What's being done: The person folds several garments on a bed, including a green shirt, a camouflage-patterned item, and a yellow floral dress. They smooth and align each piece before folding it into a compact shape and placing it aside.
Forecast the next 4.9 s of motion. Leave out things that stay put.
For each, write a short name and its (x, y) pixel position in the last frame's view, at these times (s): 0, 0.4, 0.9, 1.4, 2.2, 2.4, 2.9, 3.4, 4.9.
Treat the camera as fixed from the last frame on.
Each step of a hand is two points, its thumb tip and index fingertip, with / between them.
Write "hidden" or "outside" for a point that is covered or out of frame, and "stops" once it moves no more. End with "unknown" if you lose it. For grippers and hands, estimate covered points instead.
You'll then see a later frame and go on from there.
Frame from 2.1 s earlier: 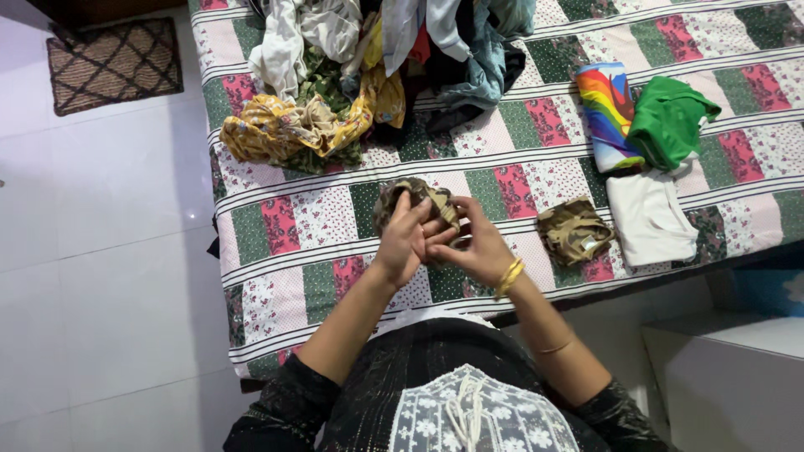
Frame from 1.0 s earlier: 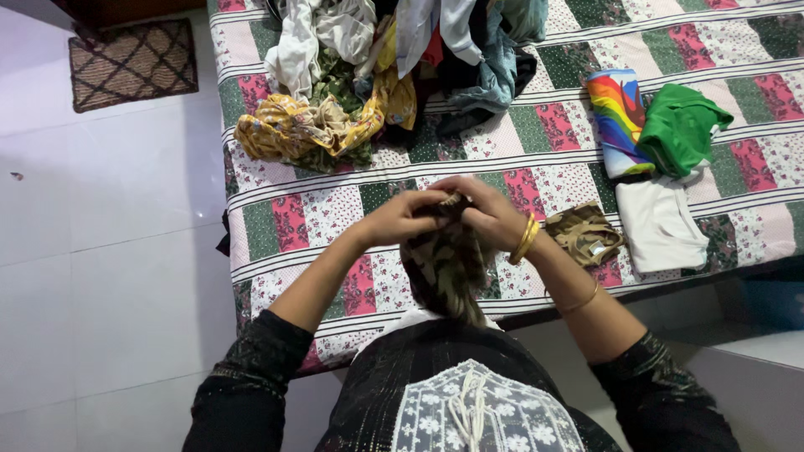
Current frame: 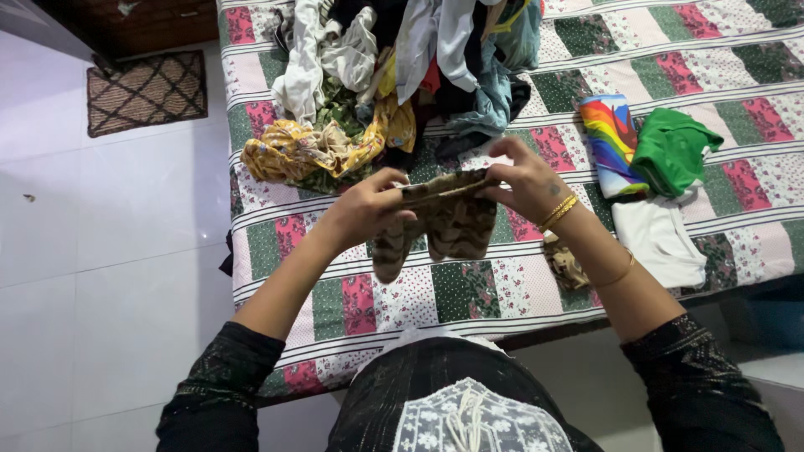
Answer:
camouflage shorts: (440, 218) (444, 223) (451, 224) (432, 228) (446, 250) (443, 250) (444, 248) (483, 226) (429, 249)
left hand: (412, 217)/(396, 204) (408, 206)/(390, 207) (411, 239)/(435, 234) (445, 190)/(426, 211) (421, 245)/(425, 231) (422, 240)/(431, 230) (434, 243)/(447, 234) (437, 221)/(441, 207) (374, 285)/(370, 276)
right hand: (486, 193)/(491, 179) (485, 211)/(491, 204) (482, 194)/(475, 178) (434, 225)/(439, 205) (487, 232)/(476, 241) (483, 237)/(481, 250) (470, 243)/(459, 234) (529, 243)/(522, 211) (456, 243)/(458, 239)

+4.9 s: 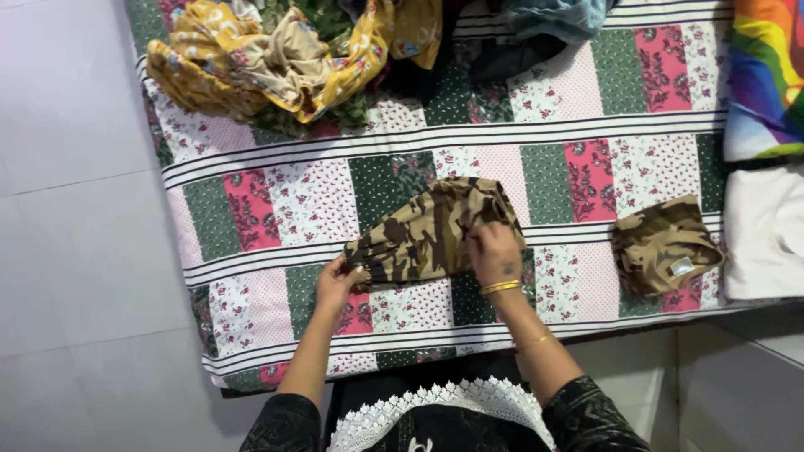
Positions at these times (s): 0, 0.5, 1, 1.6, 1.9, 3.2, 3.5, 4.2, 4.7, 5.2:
camouflage shorts: (433, 234) (431, 231) (430, 241) (405, 234) (406, 236) (395, 249) (410, 243) (397, 223) (416, 227) (599, 268)
left hand: (360, 269)/(355, 253) (414, 252)/(414, 234) (444, 197)/(458, 188) (441, 206)/(451, 186) (430, 250)/(427, 214) (352, 264)/(333, 258) (373, 260)/(349, 261) (404, 269)/(402, 241) (386, 245)/(403, 239) (585, 255)/(579, 232)
right hand: (471, 239)/(475, 236) (460, 263)/(463, 231) (471, 273)/(474, 250) (472, 243)/(471, 223) (432, 239)/(438, 202) (428, 240)/(441, 210) (450, 232)/(460, 212) (417, 257)/(416, 228) (388, 262)/(425, 221) (616, 272)/(622, 264)

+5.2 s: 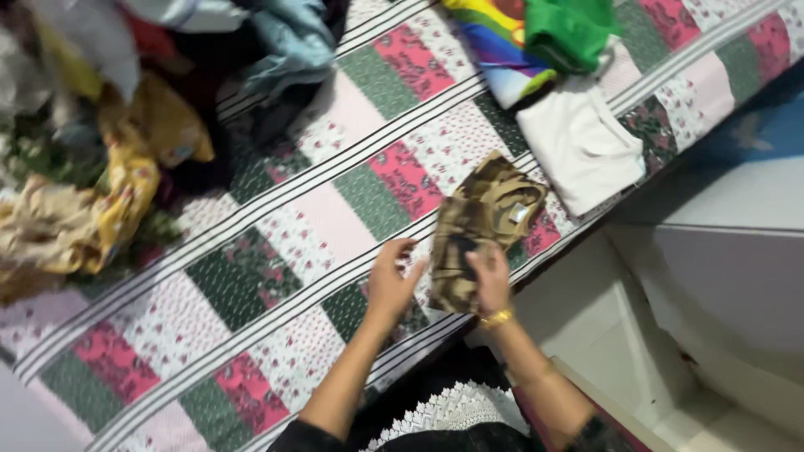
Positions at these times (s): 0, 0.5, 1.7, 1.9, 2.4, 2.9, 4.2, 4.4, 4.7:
camouflage shorts: (460, 257) (569, 258) (510, 205) (504, 223) hidden hidden hidden hidden hidden
folded camouflage shirt: (502, 201) (487, 198) (459, 179) (460, 173) (501, 208) stops
yellow floral pants: (88, 201) (88, 201) (88, 201) (88, 201) (88, 201) (88, 201) (168, 273) (243, 280) (258, 306)
left hand: (425, 263)/(413, 244) (509, 227)/(507, 212) (466, 164)/(473, 160) (463, 147)/(470, 146) (548, 236)/(521, 202) (379, 223)/(347, 193) (316, 276)/(258, 251) (266, 278)/(214, 263) (166, 377)/(166, 320)
right hand: (472, 256)/(479, 243) (581, 262)/(589, 254) (526, 217)/(526, 202) (516, 230)/(518, 231) (541, 240)/(537, 236) (499, 218)/(513, 190) (251, 294)/(239, 281) (313, 313)/(317, 301) (356, 339)/(369, 330)

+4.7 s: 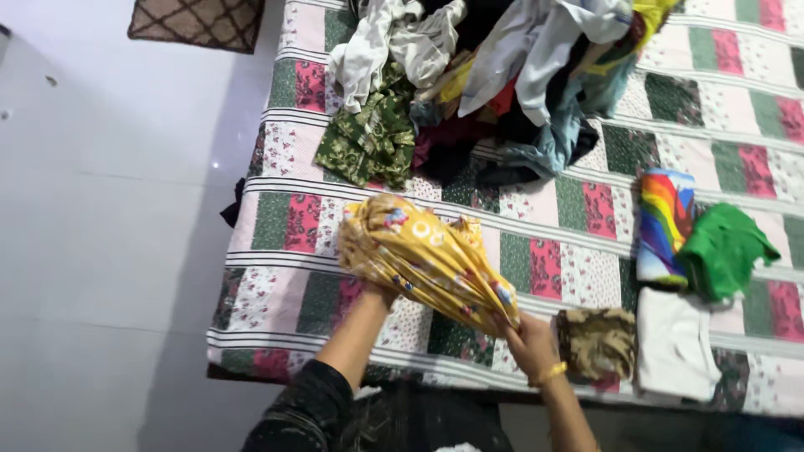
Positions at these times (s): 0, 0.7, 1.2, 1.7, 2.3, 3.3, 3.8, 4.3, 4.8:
folded camouflage shirt: (595, 343) (595, 343) (595, 343) (595, 343) (595, 343) (611, 320) (728, 340) (740, 330) (740, 330)
yellow floral pants: (421, 261) (415, 281) (433, 281) (444, 286) (464, 300) (722, 287) (731, 274) (618, 290) (474, 284)
left hand: (420, 241)/(407, 220) (401, 248)/(399, 227) (430, 264)/(437, 244) (466, 285)/(473, 252) (490, 293)/(488, 256) (680, 328)/(670, 307) (689, 323)/(674, 315) (670, 316)/(661, 301) (378, 271)/(388, 280)
right hand: (499, 321)/(503, 325) (522, 287)/(521, 270) (522, 294)/(533, 275) (481, 301)/(479, 274) (488, 302)/(498, 286) (613, 318)/(605, 322) (717, 345)/(692, 336) (551, 335)/(558, 306) (562, 284)/(560, 265)

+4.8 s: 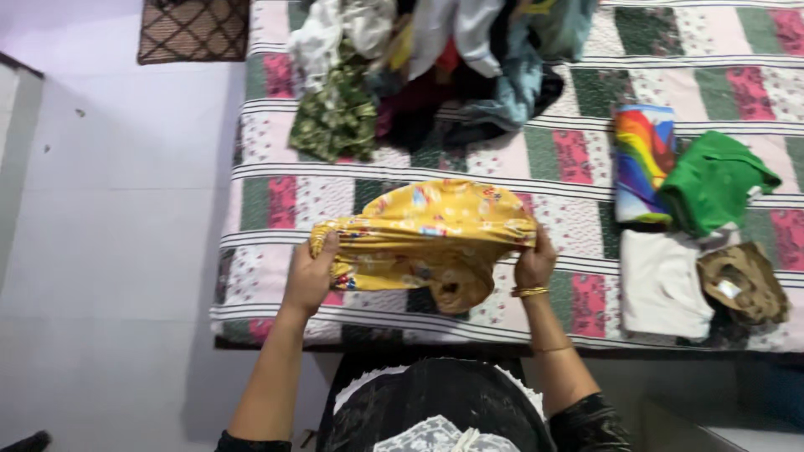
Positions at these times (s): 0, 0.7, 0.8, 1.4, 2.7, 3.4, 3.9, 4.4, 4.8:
yellow floral pants: (425, 239) (256, 266) (265, 270) (334, 278) (323, 287) (346, 247) (377, 195) (355, 196) (360, 185)
left hand: (334, 236)/(349, 245) (140, 276)/(160, 245) (176, 277)/(195, 248) (314, 280)/(335, 267) (256, 347)/(267, 293) (250, 227)/(247, 208) (351, 241)/(334, 216) (283, 269)/(282, 260) (365, 241)/(359, 221)
right hand: (531, 236)/(529, 218) (452, 242)/(454, 237) (450, 235)/(454, 232) (323, 295)/(312, 285) (368, 251)/(356, 265) (558, 230)/(544, 206) (412, 261)/(425, 245) (437, 252)/(434, 249) (504, 164)/(511, 164)

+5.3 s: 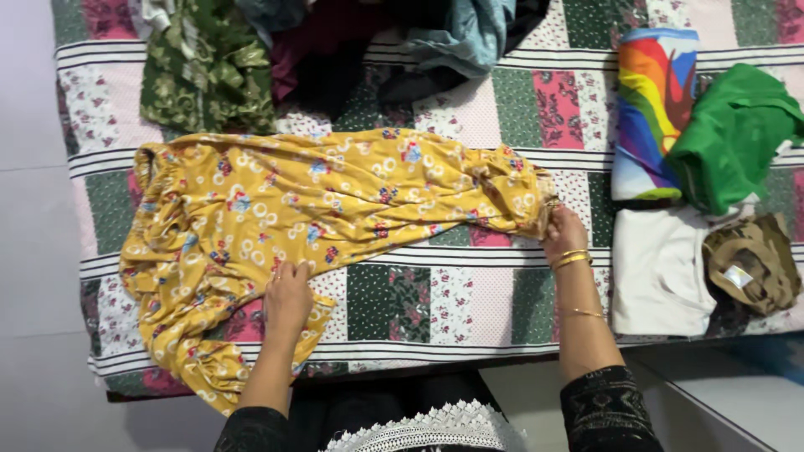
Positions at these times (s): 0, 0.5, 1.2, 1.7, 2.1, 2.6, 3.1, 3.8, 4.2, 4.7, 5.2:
yellow floral pants: (301, 211) (324, 223) (318, 239) (318, 238) (329, 227) (324, 231) (311, 225) (309, 212) (307, 217) (329, 217) (329, 217)
left hand: (303, 279)/(305, 266) (321, 295)/(320, 285) (397, 308)/(392, 290) (427, 300)/(430, 290) (429, 304)/(442, 292) (451, 305)/(460, 293) (455, 298)/(453, 290) (536, 130)/(530, 121) (551, 82)/(547, 87) (525, 187)/(541, 160) (459, 228)/(461, 188)
right hand: (542, 215)/(560, 204) (579, 229)/(586, 213) (512, 212)/(517, 211) (521, 186)/(517, 197) (567, 107)/(566, 109) (548, 187)/(553, 179) (531, 278)/(554, 266) (557, 286)/(558, 281) (562, 299)/(567, 307) (532, 259)/(555, 236) (516, 205)/(546, 179)

